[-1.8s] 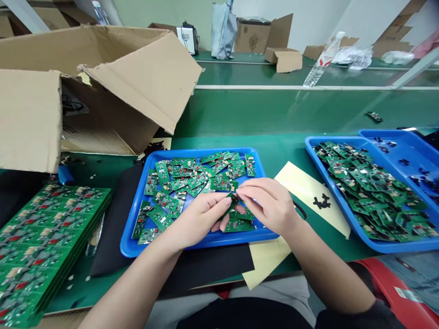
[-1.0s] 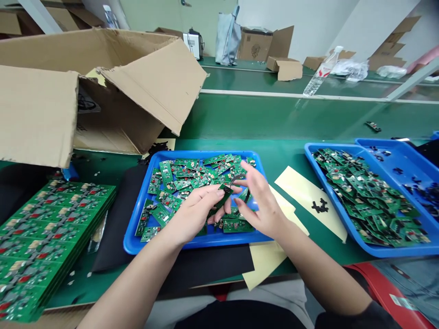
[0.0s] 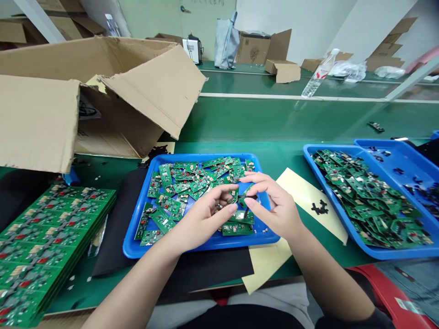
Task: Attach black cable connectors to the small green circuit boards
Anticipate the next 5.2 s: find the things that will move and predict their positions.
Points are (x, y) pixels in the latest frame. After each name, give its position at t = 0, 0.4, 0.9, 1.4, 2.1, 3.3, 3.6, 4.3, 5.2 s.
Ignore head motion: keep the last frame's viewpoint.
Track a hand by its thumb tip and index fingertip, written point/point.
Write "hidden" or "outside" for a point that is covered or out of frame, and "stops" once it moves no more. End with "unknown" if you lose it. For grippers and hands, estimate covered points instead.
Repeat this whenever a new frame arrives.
small green circuit board: (230, 197) (232, 200) (233, 201) (227, 195) (233, 202) (244, 209) (242, 205) (241, 206) (245, 219)
thin black cable strip: (243, 196) (258, 211) (245, 211) (257, 214) (258, 225) (252, 211) (248, 207) (247, 208) (248, 197)
left hand: (236, 206)/(240, 189) (236, 209)/(240, 193) (236, 207)/(239, 192) (231, 202)/(232, 187) (235, 207)/(236, 196) (242, 222)/(252, 200) (240, 216)/(244, 195) (239, 218)/(242, 197) (247, 216)/(258, 208)
right hand: (248, 201)/(248, 200) (253, 212)/(250, 217) (251, 216)/(245, 219) (255, 234)/(260, 192) (245, 218)/(253, 228) (256, 204)/(251, 211) (254, 206)/(250, 212) (245, 217)/(249, 226) (253, 199)/(242, 191)

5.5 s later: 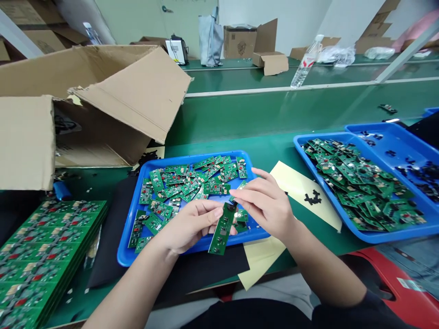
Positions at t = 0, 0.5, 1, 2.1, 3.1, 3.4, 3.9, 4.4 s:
small green circuit board: (222, 228) (218, 220) (213, 213) (214, 218) (216, 195) (216, 195) (212, 196) (222, 205)
thin black cable strip: (233, 201) (237, 194) (230, 199) (229, 205) (249, 212) (233, 216) (228, 219) (235, 235)
left hand: (228, 213)/(235, 220) (224, 202)/(232, 215) (222, 197)/(224, 208) (225, 204)/(226, 223) (220, 204)/(226, 183) (220, 205)/(223, 186) (214, 203)/(213, 185) (224, 212)/(225, 194)
right hand: (240, 199)/(228, 197) (238, 200)/(230, 191) (237, 206)/(235, 211) (241, 198)/(229, 206) (242, 211)/(236, 215) (236, 217)/(230, 224) (254, 210)/(247, 204) (229, 214)/(232, 215)

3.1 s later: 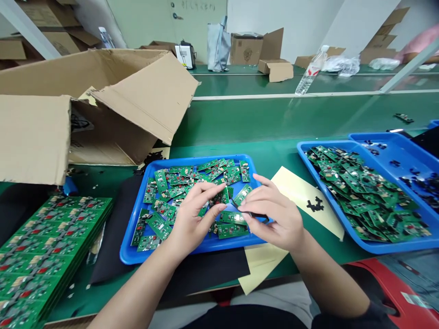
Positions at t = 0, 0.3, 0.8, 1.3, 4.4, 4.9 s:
small green circuit board: (221, 196) (221, 197) (217, 197) (226, 207) hidden hidden
thin black cable strip: (252, 215) (237, 218) (232, 221) (238, 236) hidden hidden
left hand: (224, 205)/(231, 185) (224, 206)/(228, 188) (219, 205)/(219, 186) (228, 214)/(230, 196) unknown
right hand: (246, 213)/(240, 217) (239, 219)/(234, 225) (259, 213)/(252, 207) (233, 216)/(235, 217) unknown

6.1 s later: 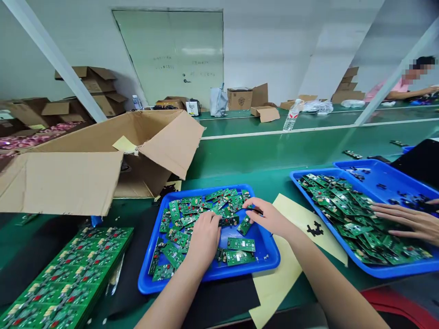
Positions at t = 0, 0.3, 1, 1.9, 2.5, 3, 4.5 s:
thin black cable strip: (254, 210) (251, 214) (244, 212) (239, 231) (235, 226) (234, 224) (235, 228)
small green circuit board: (228, 221) (229, 220) (222, 221) (226, 236) (229, 239) (228, 238) (232, 235)
left hand: (215, 227)/(222, 220) (217, 224)/(224, 226) (218, 216)/(216, 201) (235, 227)/(234, 217) (236, 228)/(237, 231) (235, 225)/(238, 236) (236, 227)/(235, 244)
right hand: (248, 214)/(244, 211) (244, 219)/(243, 213) (239, 213)/(239, 212) (245, 222)/(234, 204) (242, 229)/(231, 210) (239, 230)/(227, 213) (242, 225)/(229, 210)

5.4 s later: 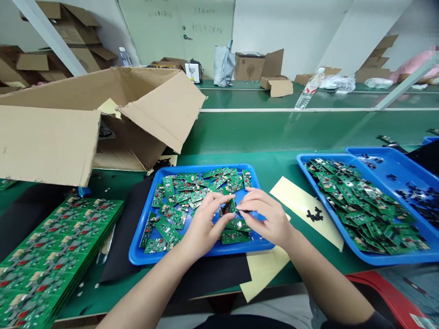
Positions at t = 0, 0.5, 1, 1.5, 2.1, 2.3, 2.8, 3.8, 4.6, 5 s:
thin black cable strip: (246, 211) (238, 223) (255, 231) (245, 221) (252, 226) (254, 225) (246, 206) (266, 234) (260, 233) (258, 231)
small green circuit board: (229, 207) (219, 199) (229, 210) (236, 215) (237, 211) (238, 211) (236, 224) (239, 215) (236, 215) (234, 212)
left hand: (232, 213)/(237, 199) (223, 206)/(225, 191) (229, 213)/(234, 201) (237, 222)/(244, 205) (238, 224)/(242, 204) (238, 222)/(242, 204) (238, 220)/(247, 210) (227, 216)/(240, 211) (234, 218)/(236, 206) (230, 213)/(233, 212)
right hand: (243, 213)/(237, 214) (259, 219)/(252, 194) (239, 217)/(230, 204) (240, 218)/(236, 203) (243, 211)/(241, 210) (243, 210)/(243, 203) (251, 204)/(247, 207) (255, 202)/(240, 199) (243, 223)/(230, 201) (244, 220)/(237, 204)

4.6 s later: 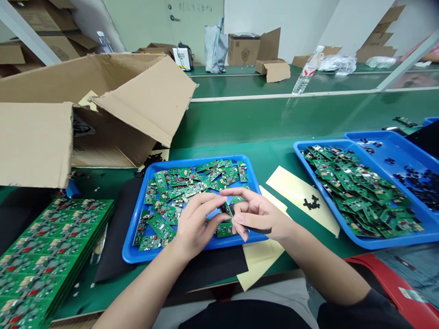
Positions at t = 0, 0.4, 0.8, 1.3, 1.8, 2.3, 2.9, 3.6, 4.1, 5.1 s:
thin black cable strip: (252, 228) (251, 225) (251, 231) (242, 237) (251, 229) (259, 228) (246, 228) (223, 202) (220, 201) (226, 200)
small green circuit board: (228, 210) (225, 208) (216, 205) (221, 209) (223, 211) (228, 214) (226, 212) (218, 202) (213, 204) (218, 204)
left hand: (226, 213)/(227, 201) (221, 208)/(224, 208) (217, 216)/(222, 219) (216, 213)/(221, 218) (216, 211)/(219, 219) (221, 219)/(226, 227) (223, 214)/(229, 208) (221, 209)/(222, 199) (219, 206)/(221, 202) (221, 205)/(228, 196)
right hand: (235, 218)/(222, 196) (236, 214)/(230, 198) (238, 215)/(235, 219) (229, 229)/(229, 237) (238, 214)/(237, 218) (238, 216)/(238, 219) (235, 216)/(233, 218) (231, 209)/(221, 206) (230, 207)/(217, 202) (228, 201)/(224, 204)

